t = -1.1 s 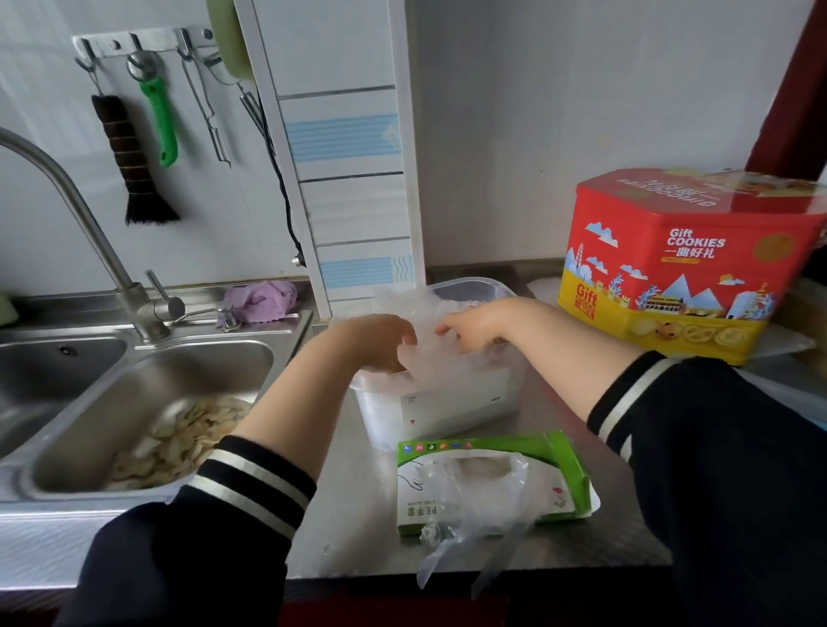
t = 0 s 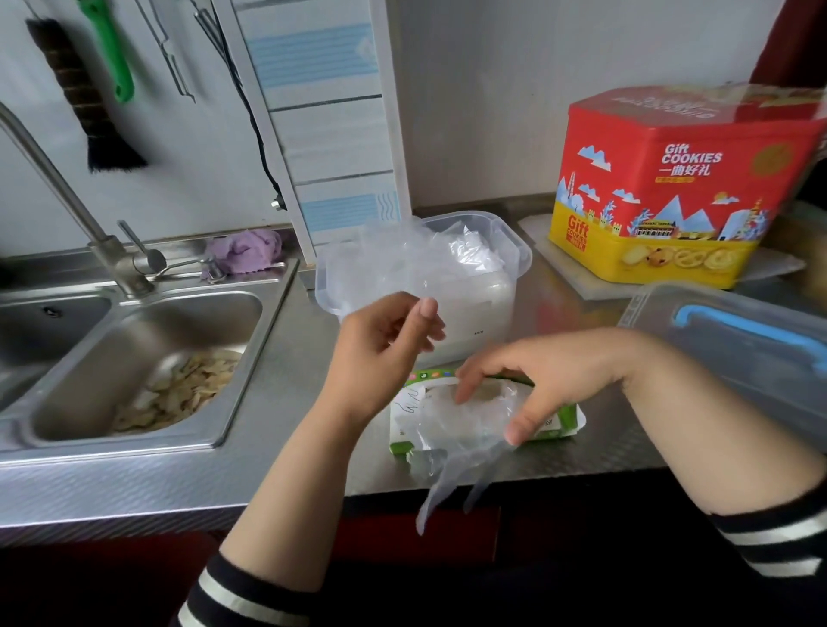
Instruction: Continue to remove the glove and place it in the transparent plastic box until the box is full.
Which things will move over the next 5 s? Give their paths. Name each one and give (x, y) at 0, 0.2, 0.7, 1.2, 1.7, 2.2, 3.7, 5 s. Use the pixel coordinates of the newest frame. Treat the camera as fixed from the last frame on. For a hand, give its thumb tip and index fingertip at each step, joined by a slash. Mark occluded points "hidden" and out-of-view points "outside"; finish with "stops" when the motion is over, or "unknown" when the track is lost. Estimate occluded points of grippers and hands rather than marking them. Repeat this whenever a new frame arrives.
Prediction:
clear disposable plastic glove: (463, 433) (456, 429) (472, 355) (475, 358) (429, 312) (361, 250) (350, 260) (394, 258)
left hand: (431, 297)/(438, 330) (460, 334)/(473, 356) (466, 364)/(458, 364) (440, 348)/(448, 336) (368, 291)/(388, 295) (286, 238)/(303, 238) (209, 188)/(223, 204) (343, 226)/(346, 222)
right hand: (494, 446)/(454, 406) (487, 417)/(471, 406) (504, 307)/(493, 342) (523, 321)/(502, 327) (452, 268)/(466, 250) (399, 186)/(403, 189) (467, 238)/(462, 209) (432, 241)/(452, 212)

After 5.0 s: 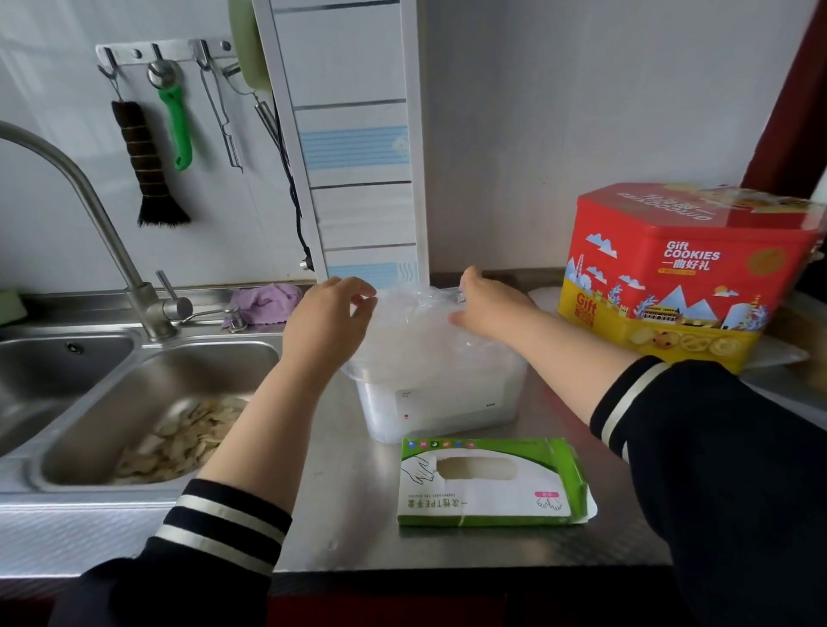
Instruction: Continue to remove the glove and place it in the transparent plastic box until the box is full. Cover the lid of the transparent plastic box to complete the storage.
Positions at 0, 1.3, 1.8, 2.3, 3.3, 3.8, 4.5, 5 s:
clear disposable plastic glove: (413, 326) (426, 339) (426, 339) (426, 339) hidden hidden hidden hidden
clear plastic lid with blue handle: (804, 406) (774, 462) (772, 480) (760, 474) (484, 270) (438, 321) (441, 340) (426, 337)
left hand: (369, 295)/(372, 291) (365, 357)/(346, 322) (400, 349)/(375, 300) (676, 419)/(644, 409) (384, 263)/(378, 264) (350, 310)/(350, 322) (356, 327)/(362, 320) (309, 332)/(335, 318)
right hand: (449, 312)/(469, 286) (596, 410)/(643, 387) (635, 412)/(654, 401) (817, 481)/outside (552, 282)/(542, 264) (505, 273)/(495, 284) (517, 318)/(512, 300) (467, 350)/(489, 299)

